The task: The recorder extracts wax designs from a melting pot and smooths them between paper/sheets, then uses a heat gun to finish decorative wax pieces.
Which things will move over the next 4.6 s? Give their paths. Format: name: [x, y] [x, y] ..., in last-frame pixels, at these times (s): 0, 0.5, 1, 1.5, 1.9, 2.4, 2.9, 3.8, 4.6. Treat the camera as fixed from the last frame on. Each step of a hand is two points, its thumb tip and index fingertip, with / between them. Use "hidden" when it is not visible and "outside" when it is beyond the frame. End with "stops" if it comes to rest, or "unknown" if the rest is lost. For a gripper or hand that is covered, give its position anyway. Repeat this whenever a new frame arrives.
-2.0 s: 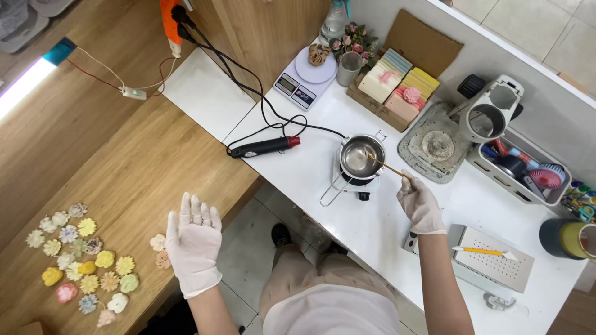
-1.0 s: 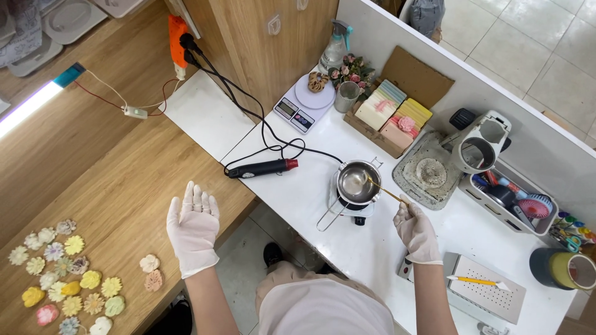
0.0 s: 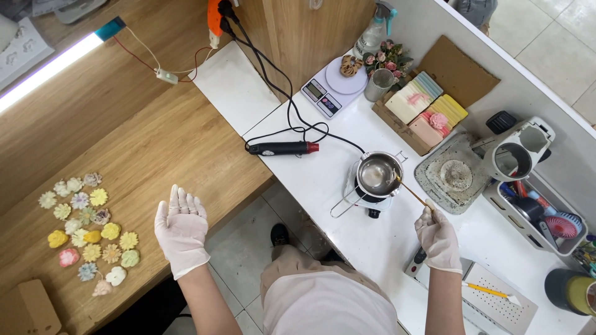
gold long-handled spoon: [413, 194] [406, 190] [403, 190] [410, 198] [404, 197] [403, 188] [396, 181] [402, 180] [401, 176]
left hand: [161, 203]/[174, 189] [144, 232]/[156, 216] [141, 227]/[155, 211] [142, 205]/[157, 192] [140, 198]/[154, 186] [129, 219]/[137, 218] [135, 230]/[147, 217] [101, 255]/[101, 242] [108, 248]/[110, 234]
right hand: [438, 210]/[427, 203] [431, 206]/[420, 198] [431, 207]/[420, 199] [435, 218]/[425, 208] [426, 217]/[418, 207] [426, 205]/[417, 197] [420, 196]/[411, 190] [428, 193]/[418, 186] [426, 190]/[417, 183]

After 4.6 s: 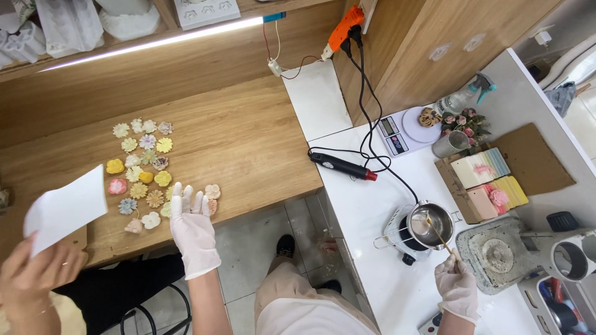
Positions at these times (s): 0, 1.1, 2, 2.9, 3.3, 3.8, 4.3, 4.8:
gold long-handled spoon: [441, 238] [442, 233] [462, 231] [427, 230] [440, 223] [460, 212] [487, 198] [487, 198]
white sheet of paper: [67, 209] [318, 183] [438, 200] [403, 210] [468, 243] [470, 195] [455, 199] [472, 170]
thin white wick string: hidden hidden [421, 209] [389, 221] [434, 253] [447, 200] hidden hidden
left hand: [177, 197]/[179, 185] [311, 202]/[312, 190] [413, 190]/[427, 196] [380, 203]/[385, 200] [434, 234]/[441, 244] [450, 155]/[470, 191] [439, 190]/[451, 197] [451, 158]/[452, 167]
right hand: [462, 261]/[454, 251] [464, 256]/[458, 246] [500, 254]/[483, 246] [443, 246]/[439, 239] [509, 250]/[471, 240] [471, 228]/[469, 219] [489, 236]/[495, 221] [466, 183]/[460, 188]

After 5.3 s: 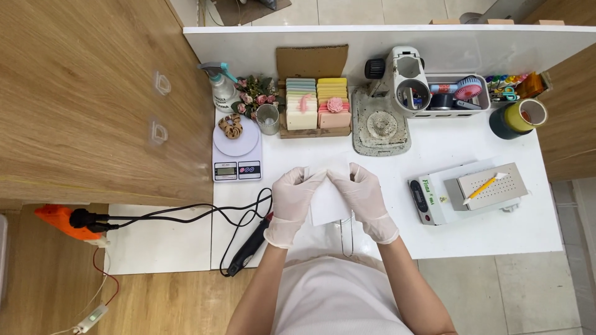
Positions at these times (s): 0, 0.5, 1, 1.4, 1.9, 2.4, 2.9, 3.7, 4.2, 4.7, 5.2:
white sheet of paper: [329, 192] [326, 193] [324, 189] [327, 189] [328, 193] [325, 196] [312, 185] [327, 186] [331, 186] [329, 190] [322, 189]
thin white wick string: hidden hidden hidden hidden hidden hidden hidden [344, 172] [347, 176] [341, 178] [358, 166]
left hand: [321, 175]/[321, 175] [311, 170]/[318, 175] [309, 166]/[316, 167] [320, 195]/[325, 181] [321, 198]/[327, 193] [301, 181]/[312, 178] [297, 176]/[311, 169] [276, 174]/[305, 169] [285, 181]/[302, 174] [298, 192]/[310, 184] [294, 194]/[309, 179]
right hand: [332, 174]/[330, 176] [338, 168]/[332, 174] [320, 180]/[318, 177] [323, 180]/[320, 175] [323, 185]/[319, 178] [322, 182]/[318, 186] [319, 186]/[333, 155] [361, 167]/[352, 163] [379, 170]/[378, 142] [347, 186]/[345, 173] [371, 169]/[370, 160]

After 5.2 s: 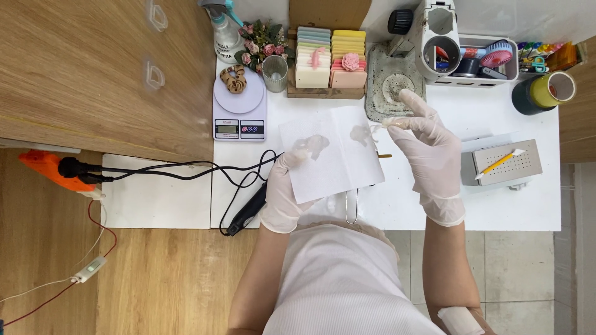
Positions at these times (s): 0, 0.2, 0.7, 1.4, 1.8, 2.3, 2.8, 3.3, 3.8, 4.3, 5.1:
white sheet of paper: [332, 153] [332, 151] [330, 151] [333, 148] [328, 147] [310, 132] [334, 137] [333, 143] [332, 142] [329, 138] [327, 139]
thin white wick string: [375, 129] [354, 155] [339, 159] [321, 169] [315, 168] hidden hidden hidden hidden hidden hidden
left hand: [302, 155]/[319, 141] [303, 153]/[317, 143] [307, 147]/[320, 135] [307, 148]/[322, 135] [302, 148]/[314, 140] [317, 140]/[329, 127] [330, 151]/[338, 147] [334, 155]/[340, 154] [329, 151]/[334, 144] [316, 145]/[327, 147] [323, 150]/[328, 140]
right hand: [390, 133]/[390, 123] [364, 160]/[365, 149] [353, 163]/[349, 152] [391, 129]/[386, 111] [365, 143]/[358, 136] [324, 174]/[329, 128] [340, 153]/[336, 153] [345, 150]/[337, 158] [348, 147]/[340, 165] [336, 154]/[331, 163] [326, 161]/[324, 160]

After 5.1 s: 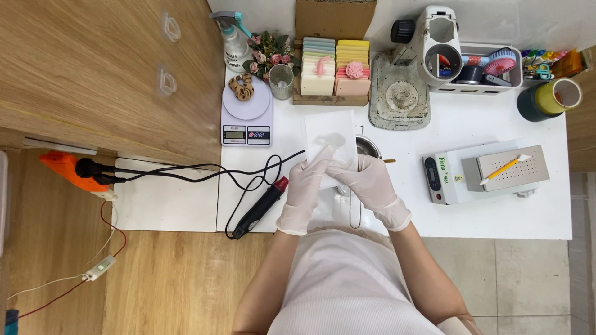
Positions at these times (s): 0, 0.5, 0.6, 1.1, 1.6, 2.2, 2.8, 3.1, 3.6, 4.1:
white sheet of paper: [331, 149] [326, 147] [327, 147] [330, 143] [331, 141] [322, 137] [316, 127] [321, 129] [341, 144] [352, 143]
left hand: [327, 159]/[332, 149] [324, 153]/[327, 145] [324, 152]/[328, 145] [326, 151]/[331, 142] [327, 146]/[337, 144] [288, 126]/[327, 114] [306, 137]/[325, 124] [316, 139]/[336, 137] [297, 137]/[334, 131] [309, 139]/[331, 130]
right hand: [330, 170]/[328, 168] [326, 163]/[323, 164] [328, 163]/[323, 162] [347, 150]/[340, 165] [340, 154]/[334, 165] [360, 152]/[367, 127] [323, 160]/[328, 131] [326, 152]/[329, 136] [380, 126]/[371, 130] [411, 121]/[401, 122]

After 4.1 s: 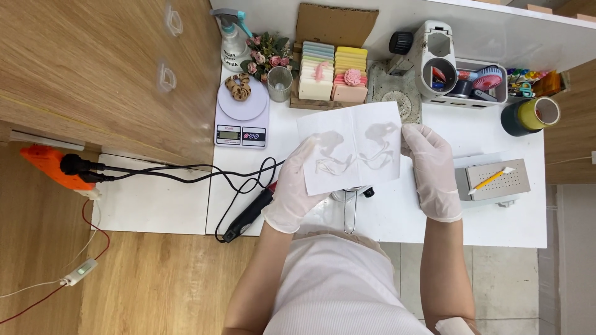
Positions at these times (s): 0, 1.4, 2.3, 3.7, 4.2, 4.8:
white sheet of paper: [351, 147] [331, 152] [330, 148] [349, 171] [353, 170] [340, 131]
thin white wick string: [333, 165] [353, 153] [377, 166] [363, 169] [363, 170] [345, 133]
left hand: [309, 142]/[331, 134] [305, 142]/[327, 135] [303, 138]/[325, 131] [318, 154]/[344, 153] [337, 177]/[342, 151] [319, 137]/[333, 129]
right hand: [408, 128]/[398, 129] [367, 154]/[373, 143] [397, 162]/[400, 155] [386, 135]/[371, 120] [375, 140]/[372, 142] [382, 123]/[378, 121]

